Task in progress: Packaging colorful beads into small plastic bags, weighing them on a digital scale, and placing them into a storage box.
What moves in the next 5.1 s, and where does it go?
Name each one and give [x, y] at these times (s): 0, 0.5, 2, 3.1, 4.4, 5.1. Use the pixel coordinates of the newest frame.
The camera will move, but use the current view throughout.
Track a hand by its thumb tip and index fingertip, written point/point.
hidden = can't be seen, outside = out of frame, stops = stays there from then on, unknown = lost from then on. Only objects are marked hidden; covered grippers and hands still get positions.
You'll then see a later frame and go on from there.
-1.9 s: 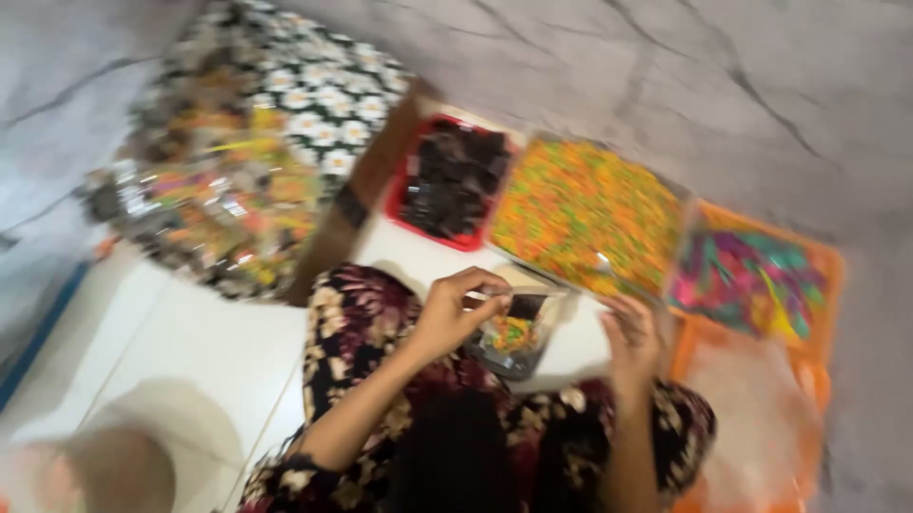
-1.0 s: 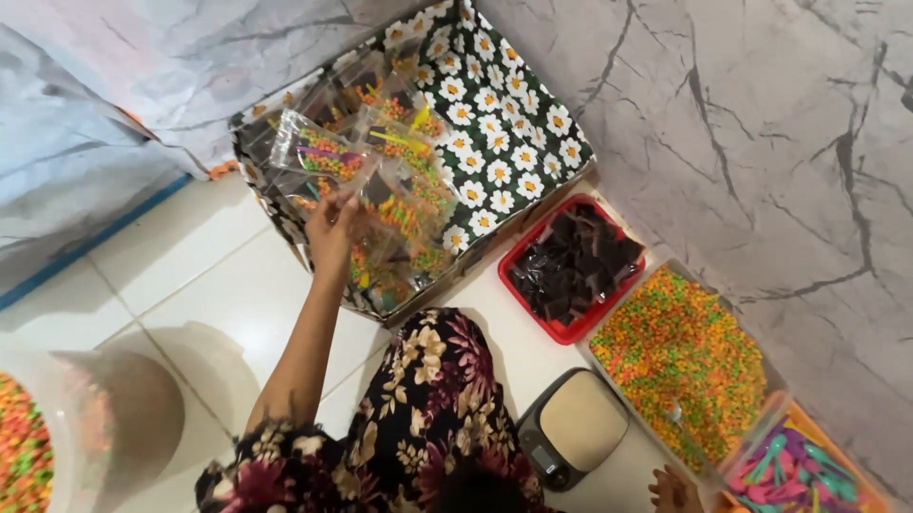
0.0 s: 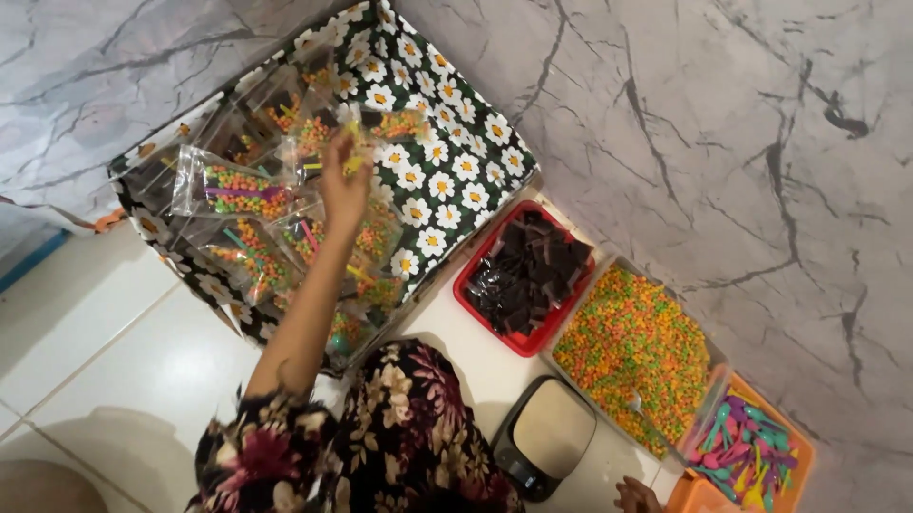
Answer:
small clear plastic bag: hidden hidden outside outside outside [670, 493]
left hand: [367, 162]/[349, 130] [490, 420]/[488, 417] [492, 444]/[505, 413] outside outside outside/[682, 470]
right hand: [626, 485]/[627, 477] [627, 485]/[629, 476] outside outside outside [676, 470]/[683, 466]

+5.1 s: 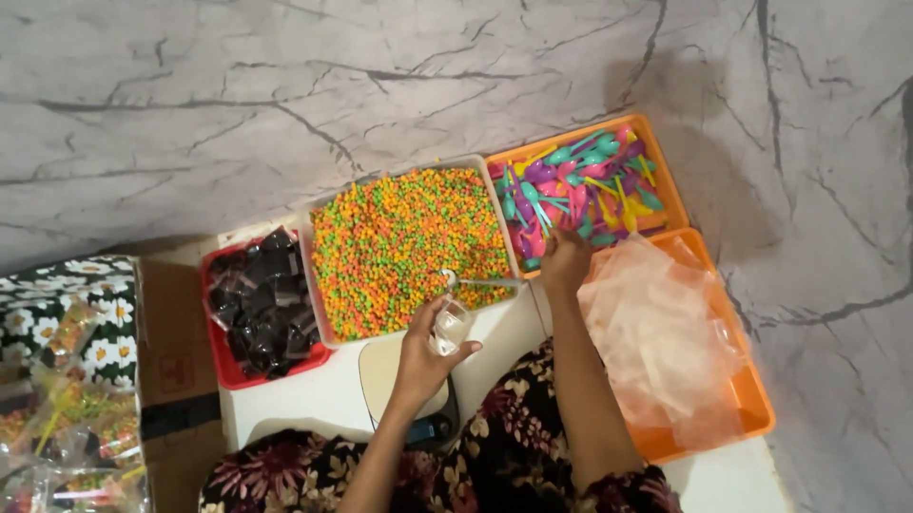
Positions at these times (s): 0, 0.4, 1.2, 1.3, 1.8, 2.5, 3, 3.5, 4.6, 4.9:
small clear plastic bag: [449, 328] [477, 306] [420, 379] [405, 393] [353, 414] [311, 393] [329, 365] [346, 302] [342, 292] [355, 278]
small teal plastic spoon: hidden hidden [404, 381] [394, 388] [353, 414] [316, 393] [334, 368] hidden [343, 291] [346, 288]
metal spoon: [478, 281] [478, 281] [478, 281] [478, 281] [478, 281] [468, 287] [441, 271] [434, 229] [440, 240] [399, 231]
left hand: [484, 348]/[450, 296] [511, 326]/[479, 271] [448, 407]/[437, 339] [432, 411]/[423, 353] [379, 424]/[352, 385] [344, 402]/[307, 366] [363, 378]/[324, 336] [373, 315]/[329, 276] [374, 302]/[325, 258] [380, 282]/[328, 238]
right hand: [549, 244]/[549, 235] [546, 239]/[552, 236] [415, 364]/[420, 367] [386, 377]/[399, 380] [434, 332]/[423, 327] [498, 295]/[506, 290] [445, 263]/[442, 252] [456, 210]/[466, 182] [464, 228]/[470, 209] [420, 209]/[426, 178]

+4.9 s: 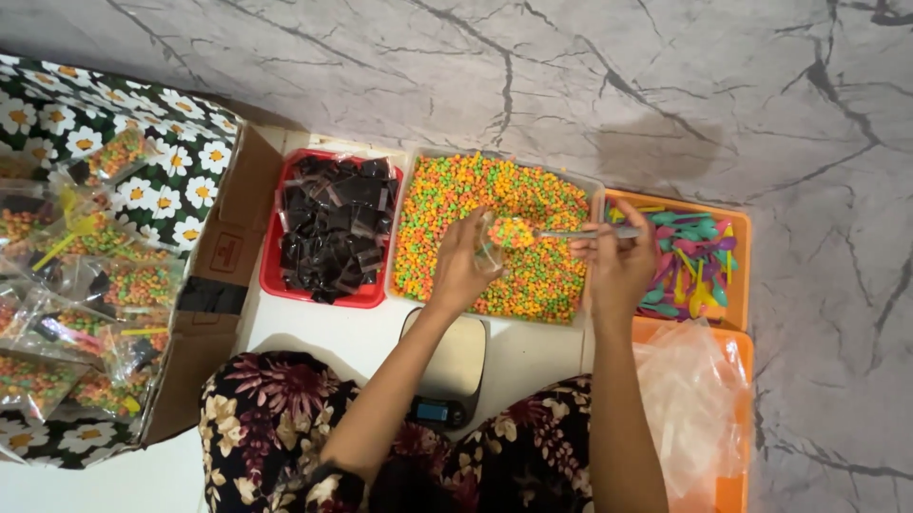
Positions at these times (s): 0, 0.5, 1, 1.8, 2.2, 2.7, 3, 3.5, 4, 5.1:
small clear plastic bag: [486, 252] [486, 256] [471, 257] [483, 244] [455, 250] [490, 244] [500, 245] [474, 266] [468, 256] [477, 299]
small teal plastic spoon: [479, 258] [487, 256] [472, 257] hidden hidden hidden hidden [471, 274] hidden [476, 297]
metal spoon: [565, 234] [581, 261] [554, 262] [586, 260] [544, 276] [553, 237] [519, 254] [581, 269] [568, 265] [553, 288]
left hand: [508, 267]/[483, 204] [507, 276]/[483, 214] [492, 281]/[469, 224] [507, 262]/[486, 203] [486, 258]/[463, 202] [505, 261]/[487, 203] [513, 258]/[506, 204] [472, 232]/[476, 197] [492, 276]/[475, 223] [483, 276]/[482, 231]
right hand: [608, 227]/[623, 202] [603, 266]/[613, 247] [588, 265]/[598, 251] [613, 269]/[626, 247] [568, 278]/[580, 266] [588, 234]/[603, 211] [520, 265]/[513, 242] [599, 270]/[604, 254] [606, 269]/[617, 256] [502, 285]/[503, 249]

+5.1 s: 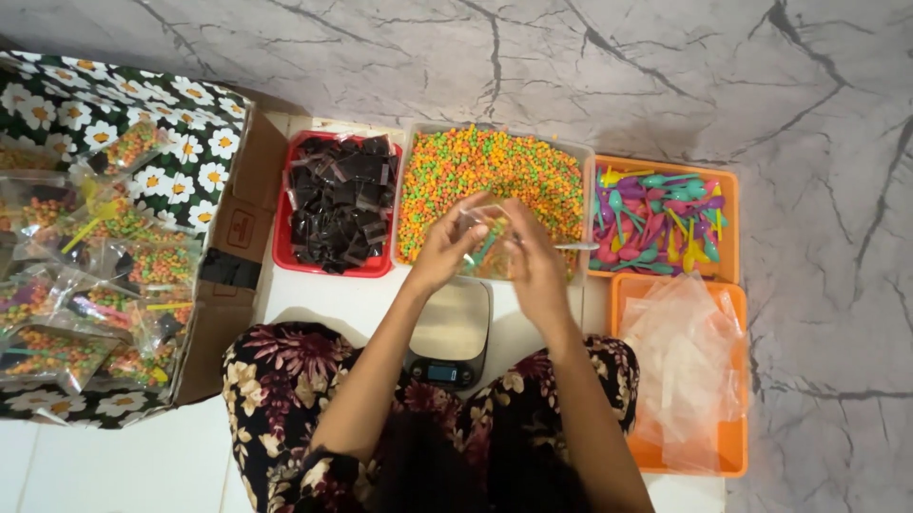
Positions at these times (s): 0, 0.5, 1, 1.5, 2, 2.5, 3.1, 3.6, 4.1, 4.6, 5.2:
small clear plastic bag: [486, 245] [473, 284] [451, 310] [448, 317] [448, 317] [449, 319] [458, 283] [461, 275] [484, 262] stops
small teal plastic spoon: [485, 248] [472, 283] [456, 304] [453, 309] [453, 309] [451, 319] [460, 293] [465, 282] [487, 270] stops
metal spoon: [556, 245] [551, 244] [551, 244] [551, 244] [551, 244] [551, 244] [551, 251] [552, 233] [557, 243] [564, 228] [560, 231]
left hand: [490, 231]/[487, 189] [394, 264]/[390, 259] [374, 324]/[361, 321] [375, 337]/[368, 334] [367, 326]/[368, 325] [442, 354]/[428, 289] [459, 312]/[448, 283] [464, 303]/[454, 279] [481, 294]/[471, 270] [487, 290]/[480, 264] [479, 292]/[471, 264]
right hand: [508, 237]/[508, 202] [512, 281]/[513, 274] [492, 316]/[495, 303] [510, 308]/[524, 293] [504, 312]/[513, 301] [482, 323]/[482, 317] [571, 257]/[587, 243] [592, 248]/[585, 241] [591, 234]/[580, 229] [616, 219]/[609, 206] [623, 229]/[621, 219]

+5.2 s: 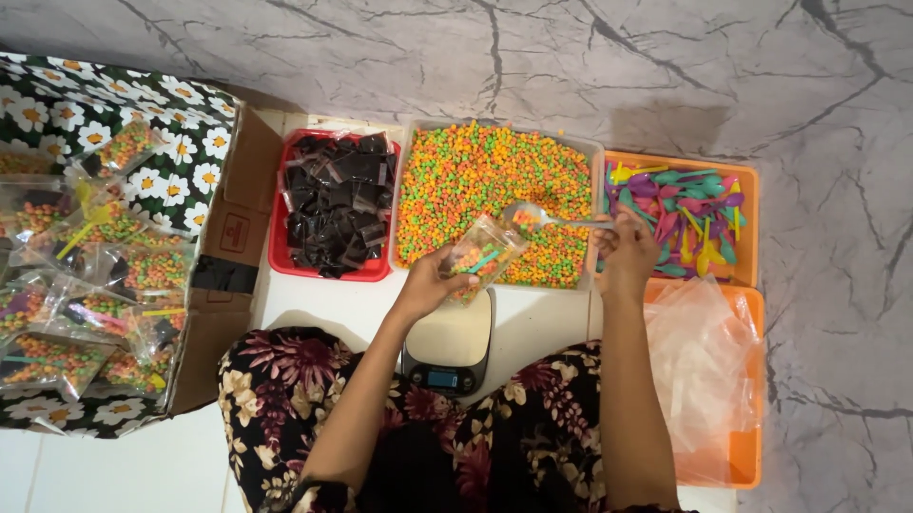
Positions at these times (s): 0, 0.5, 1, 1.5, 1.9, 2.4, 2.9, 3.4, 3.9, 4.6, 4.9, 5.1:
small clear plastic bag: [482, 252] [467, 280] [453, 305] [444, 311] [444, 311] [444, 311] [430, 290] [402, 220] [396, 215] [403, 246] [435, 287] [443, 309]
small teal plastic spoon: [484, 261] [471, 284] [456, 299] [443, 305] [443, 305] [443, 305] [436, 289] hidden hidden hidden hidden hidden
dark brown sachet: hidden hidden hidden hidden hidden hidden hidden hidden [363, 188] [384, 222] [427, 275] [443, 295]
left hand: [477, 287]/[470, 259] [467, 307]/[460, 278] [361, 305]/[349, 282] [348, 313]/[342, 295] [357, 321]/[351, 319] [343, 326]/[350, 336] [328, 293]/[327, 280] [363, 216]/[356, 204] [381, 203]/[380, 197] [382, 219]/[384, 213] [421, 275]/[426, 270] [433, 292]/[436, 289]
right hand: [626, 219]/[624, 208] [514, 269]/[518, 240] [493, 294]/[496, 288] [497, 299]/[500, 291] [508, 297]/[512, 288] [490, 306]/[499, 296] [460, 290]/[462, 283] [432, 228]/[427, 222] [419, 224]/[413, 219] [425, 251]/[420, 248] [456, 290]/[454, 288] [468, 305]/[467, 305]

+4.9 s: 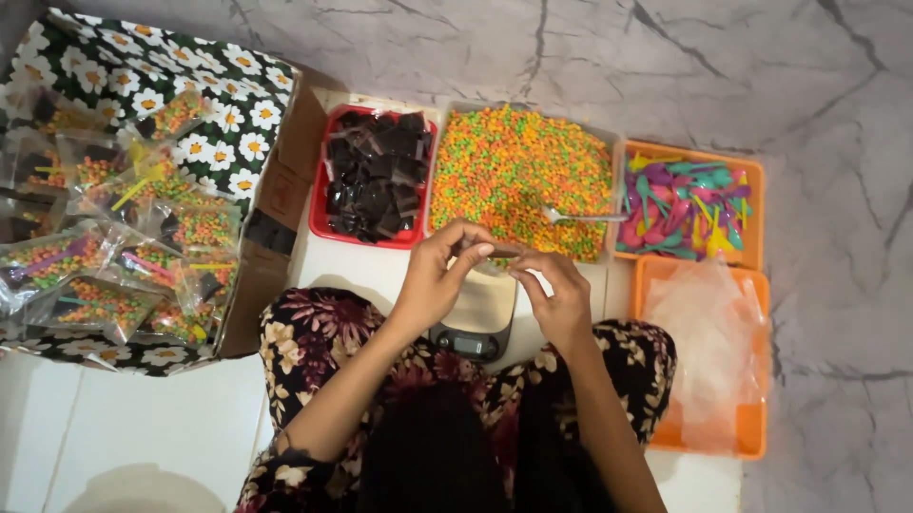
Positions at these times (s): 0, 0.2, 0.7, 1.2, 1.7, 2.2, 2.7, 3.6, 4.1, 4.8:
small clear plastic bag: [499, 262] [508, 282] [526, 309] [522, 306] [523, 306] [520, 303] [500, 334] [524, 357] [527, 366] [506, 329]
small teal plastic spoon: hidden hidden hidden hidden hidden hidden [499, 340] [522, 357] [519, 372] hidden
dark brown sachet: [496, 249] [512, 268] [526, 305] [520, 309] [515, 312] [515, 302] [508, 327] [525, 342] hidden hidden
left hand: [491, 249]/[495, 245] [504, 264]/[506, 262] [528, 293]/[528, 287] [516, 308]/[501, 302] [506, 308]/[499, 288] [509, 322]/[512, 280] [507, 318]/[515, 303] [533, 344]/[530, 326] [532, 349]/[523, 331] [501, 326]/[502, 314]
right hand: [513, 269]/[513, 265] [525, 283]/[527, 282] [541, 313]/[544, 315] [545, 311]/[539, 321] [535, 318]/[526, 327] [544, 314]/[544, 319] [514, 342]/[513, 309] [543, 343]/[551, 331] [548, 347]/[565, 332] [539, 321]/[570, 299]

